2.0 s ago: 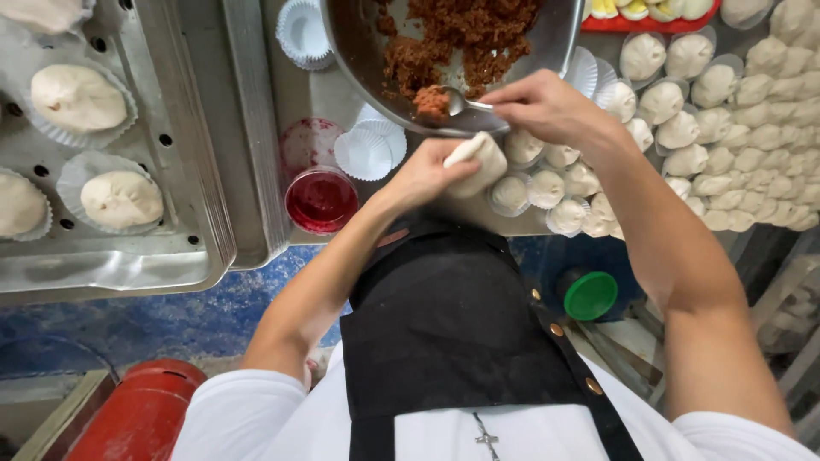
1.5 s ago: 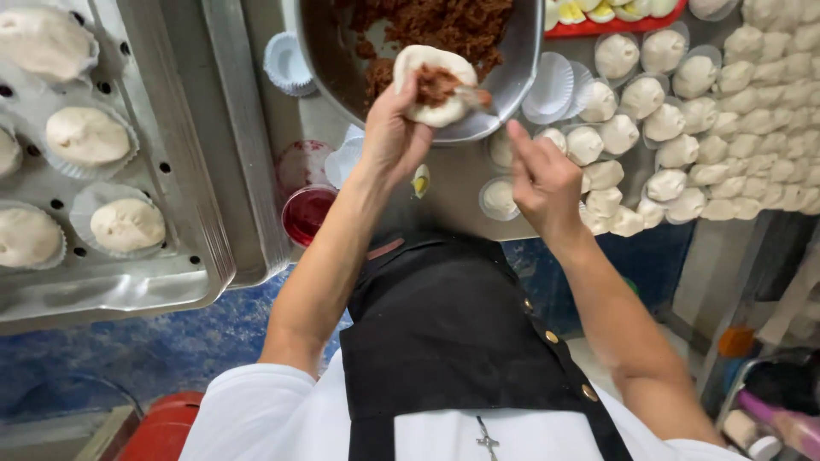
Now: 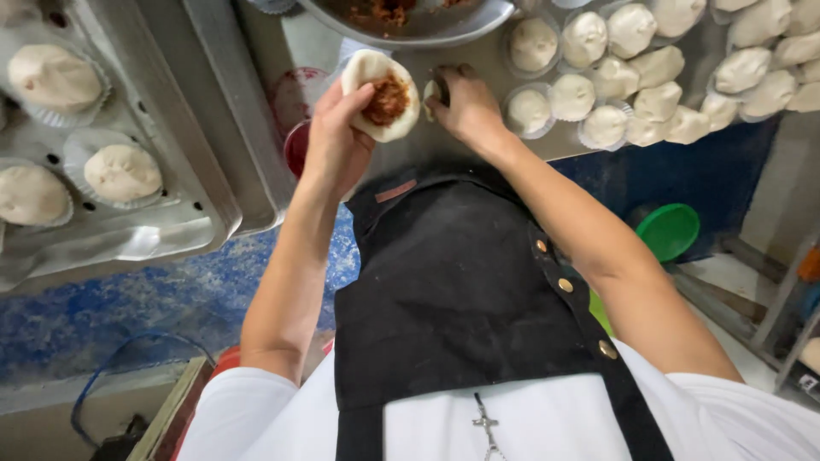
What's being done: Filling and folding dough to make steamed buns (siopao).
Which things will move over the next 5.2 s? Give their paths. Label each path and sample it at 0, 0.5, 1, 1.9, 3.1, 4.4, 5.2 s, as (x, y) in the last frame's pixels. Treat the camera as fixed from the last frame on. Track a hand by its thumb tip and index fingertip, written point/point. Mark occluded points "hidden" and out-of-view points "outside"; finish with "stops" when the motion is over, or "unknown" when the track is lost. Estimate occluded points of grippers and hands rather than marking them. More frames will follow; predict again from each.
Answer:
white dough bun, filled and pleated: (382, 96) (410, 101) (416, 94) (373, 80) (415, 79) (451, 121) (457, 106)
boiled egg slice: (432, 95) (432, 86) (425, 96) (373, 78) (412, 65) (459, 110) hidden
left hand: (365, 86)/(377, 63) (395, 86)/(411, 72) (421, 92)/(423, 70) (371, 83)/(374, 46) (412, 86)/(407, 43) (448, 129)/(467, 90) (459, 123)/(464, 60)
right hand: (430, 98)/(434, 71) (435, 84)/(447, 68) (441, 110)/(440, 92) (434, 107)/(431, 97) (473, 98)/(476, 85) (474, 131)/(473, 79) (468, 131)/(468, 95)

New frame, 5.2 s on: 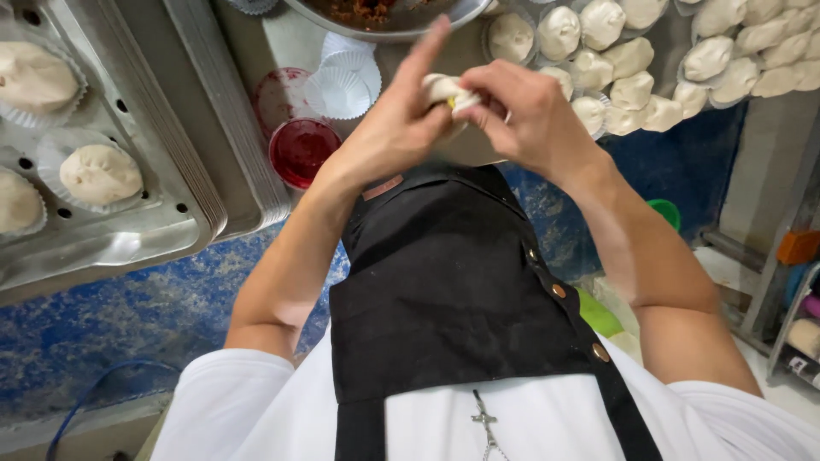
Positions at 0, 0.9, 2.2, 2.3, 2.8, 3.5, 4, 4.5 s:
white dough bun, filled and pleated: (447, 96) (444, 73) (442, 113) (442, 112) (436, 84) (450, 92) (447, 98) (557, 107)
left hand: (450, 114)/(452, 52) (431, 83)/(419, 36) (417, 88)/(459, 81) (418, 80)/(461, 82) (387, 46)/(436, 43) (411, 66)/(446, 43) (394, 51)/(457, 70) (492, 82)/(507, 77)
right hand: (459, 120)/(457, 83) (457, 90)/(471, 79) (462, 120)/(466, 93) (461, 122)/(467, 88) (464, 91)/(472, 80) (457, 100)/(464, 86) (449, 125)/(451, 80) (510, 142)/(535, 80)

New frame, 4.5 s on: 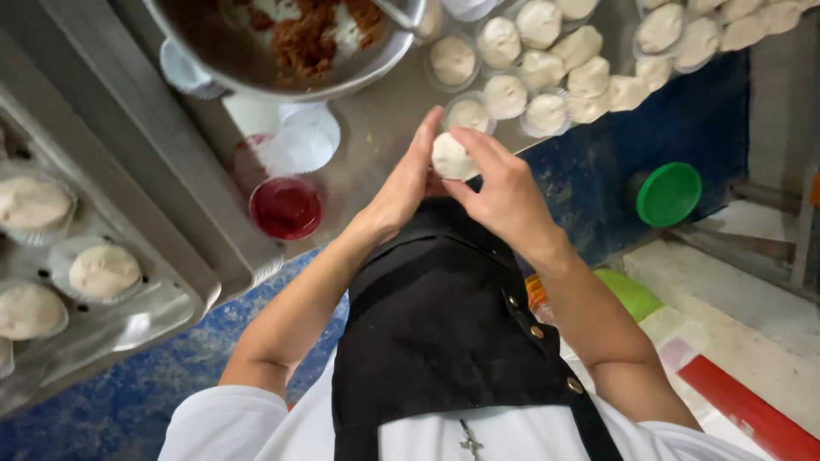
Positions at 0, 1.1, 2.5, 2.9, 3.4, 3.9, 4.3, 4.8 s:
white dough bun, filled and pleated: (454, 155) (582, 20) outside stops
white paper liner: hidden (440, 13) (614, 38) (614, 38) (614, 38) (614, 38) hidden hidden
white dough wrapper: hidden (703, 79) (688, 93) (702, 73) (761, 49) (551, 134) (557, 140) (573, 93)
left hand: (418, 126)/(440, 113) outside outside/(806, 114) outside outside (496, 53)/outside (579, 165)/(568, 155) (572, 104)/(574, 107)
right hand: (443, 179)/(451, 122) (523, 77)/(534, 30) (698, 90)/(705, 86) (669, 70)/(640, 49) outside (567, 133)/(583, 108) (600, 105)/(598, 89) (641, 46)/(643, 26)

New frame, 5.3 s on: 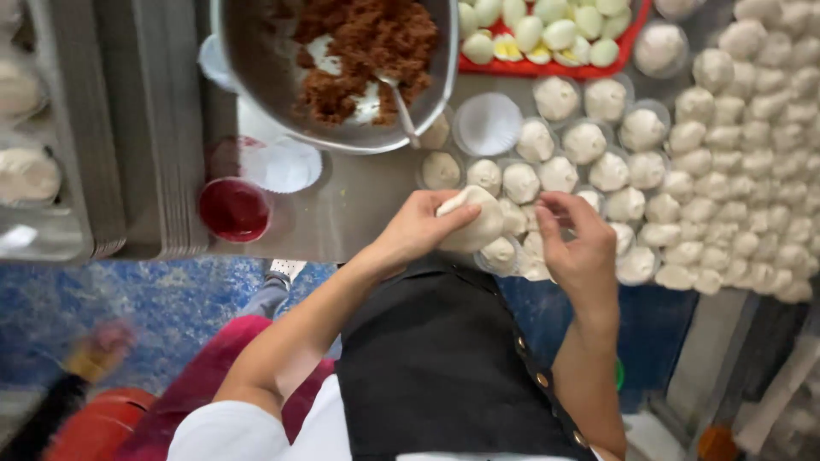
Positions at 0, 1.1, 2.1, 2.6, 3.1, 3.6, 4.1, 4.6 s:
metal spoon: (401, 108) (387, 68) (327, 85) (334, 79) (298, 96) (319, 92) (339, 89) (356, 86)
white dough wrapper: (471, 218) (379, 228) (366, 146) (332, 126) (326, 75) (328, 108) (326, 159) (350, 132)
left hand: (477, 211)/(485, 208) (382, 225)/(393, 213) (365, 140)/(377, 147) (301, 104)/(333, 100) (300, 54)/(323, 49) (307, 88)/(325, 82) (320, 148)/(338, 141) (333, 117)/(354, 113)
right hand: (539, 207)/(545, 195) (430, 71)/(432, 70) (367, 100)/(361, 98) (387, 106)/(376, 93) (391, 130)/(372, 106) (153, 194)/(84, 180) (380, 92)/(374, 86) (419, 119)/(408, 103)

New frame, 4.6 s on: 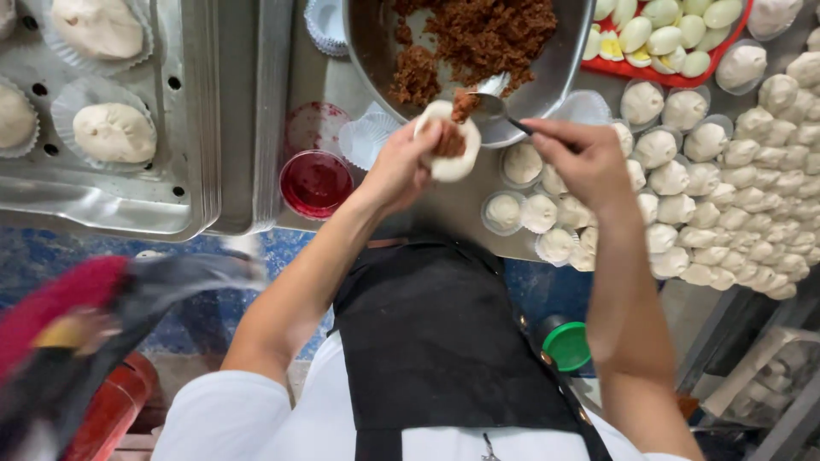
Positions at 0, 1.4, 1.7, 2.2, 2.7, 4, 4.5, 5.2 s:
metal spoon: (500, 111) (501, 101) (502, 97) (481, 109) (519, 103) (477, 86) stops
white dough wrapper: (448, 141) (441, 104) (440, 102) (446, 102) (456, 112) (415, 131) (401, 174) (396, 176)
peeled boiled egg: hidden hidden hidden hidden hidden (628, 95) (444, 182) (435, 173)
left hand: (436, 124)/(454, 120) (449, 99)/(447, 78) (449, 99)/(446, 77) (451, 99)/(450, 76) (456, 99)/(461, 84) (395, 121)/(414, 103) (395, 166)/(409, 149) (401, 174)/(405, 160)
right hand: (530, 142)/(520, 123) (515, 154)/(517, 122) (514, 152)/(517, 122) (505, 158)/(506, 126) (532, 125)/(543, 97) (631, 97)/(638, 95) (436, 188)/(447, 166) (434, 179)/(441, 159)

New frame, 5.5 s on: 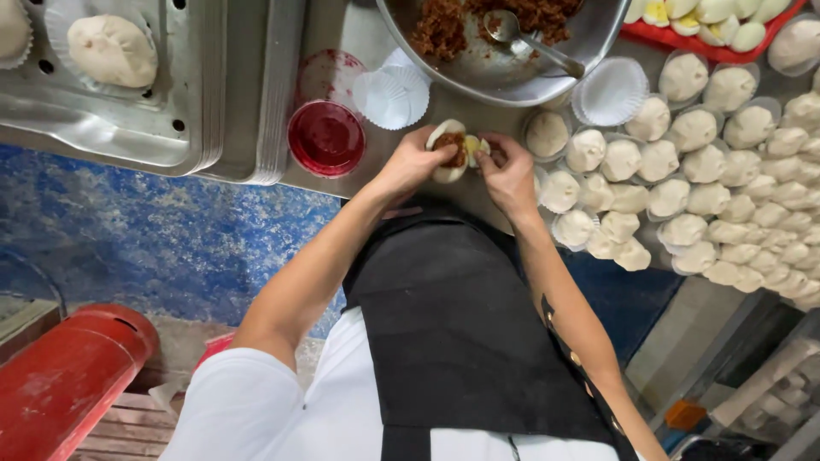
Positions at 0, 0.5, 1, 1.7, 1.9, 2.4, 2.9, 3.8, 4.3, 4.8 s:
white dough wrapper: (447, 151) (460, 144) (467, 141) (434, 117) (432, 108) (436, 113) (440, 118) (466, 127) (493, 133) (502, 115)
peeled boiled egg: (475, 149) (485, 141) (470, 141) (430, 125) (428, 116) (433, 120) (438, 125) (464, 136) (493, 140) (505, 124)
boiled egg slice: hidden hidden hidden (483, 124) (483, 124) (480, 116) (485, 122) (550, 143) (509, 128) (523, 110)
left hand: (454, 148)/(458, 136) (457, 133)/(473, 125) (478, 146)/(481, 122) (432, 127)/(442, 88) (431, 118)/(437, 78) (437, 120)/(444, 83) (442, 124)/(448, 90) (469, 136)/(479, 102) (497, 147)/(507, 106) (511, 135)/(510, 85)
right hand: (480, 152)/(483, 134) (489, 151)/(495, 136) (490, 163)/(491, 148) (541, 128)/(539, 118) (480, 135)/(494, 123) (475, 131)/(485, 108) (488, 126)/(489, 111) (533, 145)/(541, 121) (532, 137)/(533, 124) (533, 147)/(538, 142)

